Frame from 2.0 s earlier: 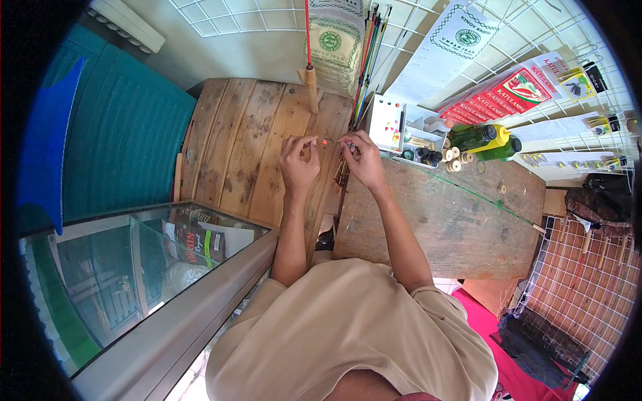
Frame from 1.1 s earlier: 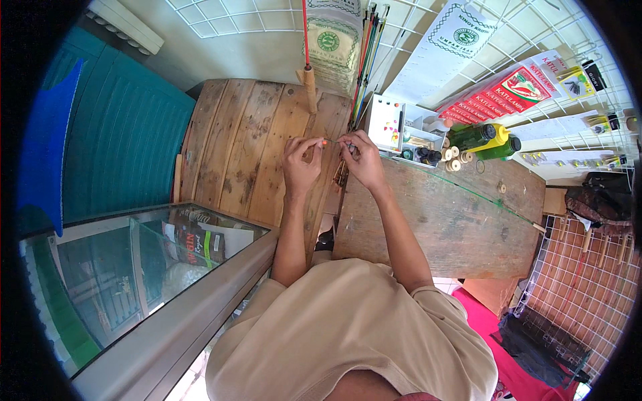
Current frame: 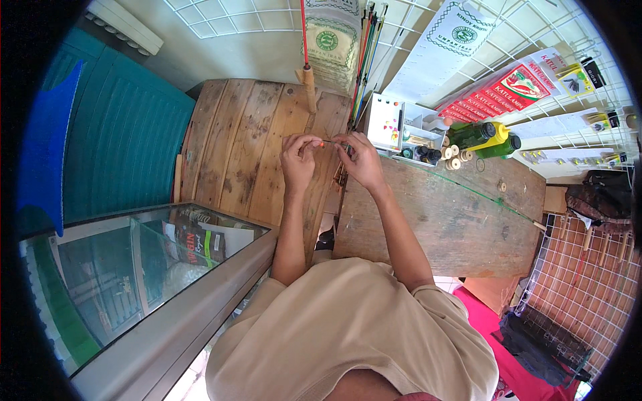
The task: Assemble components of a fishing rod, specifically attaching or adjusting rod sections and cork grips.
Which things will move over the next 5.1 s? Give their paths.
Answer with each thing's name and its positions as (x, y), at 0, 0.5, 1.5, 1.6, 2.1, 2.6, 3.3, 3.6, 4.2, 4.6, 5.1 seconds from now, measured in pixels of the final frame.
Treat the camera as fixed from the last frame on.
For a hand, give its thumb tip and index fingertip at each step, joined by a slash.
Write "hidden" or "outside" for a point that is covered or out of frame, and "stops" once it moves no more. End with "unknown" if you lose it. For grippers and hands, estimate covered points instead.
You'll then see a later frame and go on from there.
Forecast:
thin green fishing rod with orange tip: (432, 172) (432, 173) (431, 184) (429, 188) (428, 178) (431, 179) stops
left hand: (314, 142)/(315, 140) (319, 142)/(318, 139) (319, 141)/(322, 138) (318, 142)/(322, 137) (317, 146)/(311, 131) (332, 151)/(327, 135) (320, 148)/(319, 134) (317, 149)/(318, 134) (314, 145)/(316, 135) (314, 145)/(317, 135) (318, 144)/(324, 132)
right hand: (339, 148)/(336, 140) (333, 152)/(335, 141) (349, 144)/(348, 142) (350, 145)/(350, 144) (359, 145)/(361, 147) (382, 148)/(380, 151) (394, 157)/(396, 158) (394, 158)/(396, 159) (401, 163)/(404, 163) stops

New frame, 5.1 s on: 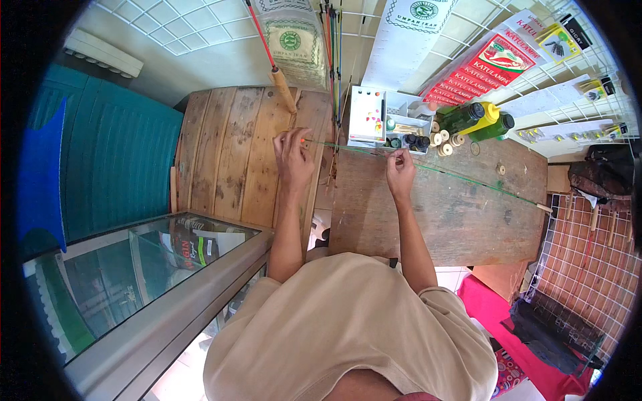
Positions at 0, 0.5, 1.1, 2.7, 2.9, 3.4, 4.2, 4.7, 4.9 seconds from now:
thin green fishing rod with orange tip: (425, 167) (430, 169) (434, 172) (437, 179) stops
left hand: (303, 143)/(307, 131) (374, 163)/(378, 152) (361, 161)/(364, 156) (359, 170)/(360, 163) (358, 170)/(358, 164) stops
right hand: (390, 155)/(393, 156) (388, 158)/(389, 157) (380, 163)/(382, 157) (376, 167)/(375, 163) (375, 165)/(374, 161) stops

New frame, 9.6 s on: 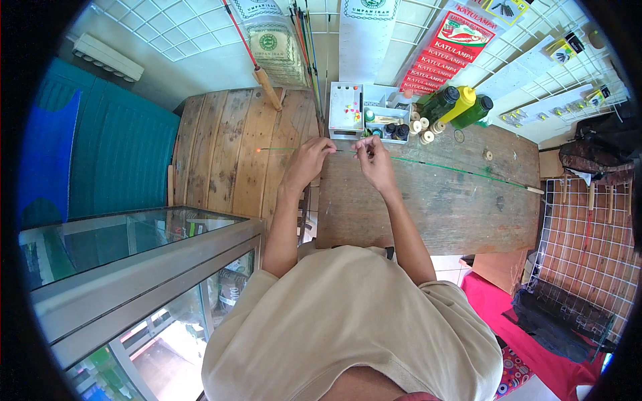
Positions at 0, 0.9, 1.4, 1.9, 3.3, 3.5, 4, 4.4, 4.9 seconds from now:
left hand: (331, 151)/(331, 148) (340, 154)/(338, 151) (346, 159)/(347, 155) (342, 159)/(349, 153) (343, 155)/(344, 151) stops
right hand: (357, 145)/(359, 146) (357, 149)/(357, 148) (369, 150)/(368, 150) (369, 149)/(367, 147) (352, 158)/(349, 154) (352, 160)/(348, 157) (350, 157)/(348, 154) (351, 156)/(348, 155) (354, 161)/(348, 150)

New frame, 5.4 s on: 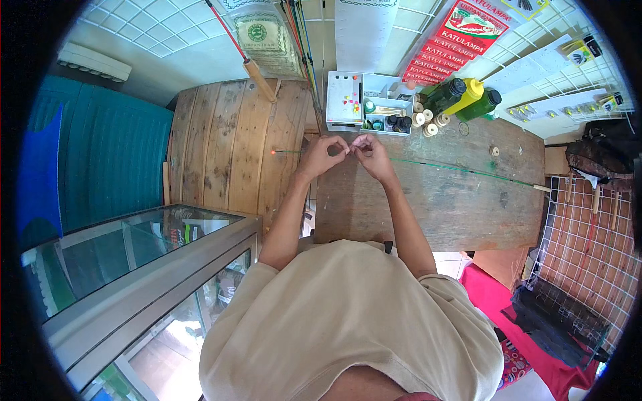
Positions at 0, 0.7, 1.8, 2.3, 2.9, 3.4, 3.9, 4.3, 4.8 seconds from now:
left hand: (347, 153)/(345, 149) (345, 157)/(342, 153) (344, 151)/(339, 142) (344, 151)/(338, 143) (343, 151)/(341, 144) (338, 152)/(342, 148) (332, 151)/(337, 148) (335, 150)/(337, 147) (341, 152)/(341, 149)
right hand: (353, 149)/(354, 144) (353, 150)/(354, 145) (354, 150)/(350, 143) (352, 151)/(348, 145) (356, 149)/(354, 143) (363, 144)/(363, 141) stops

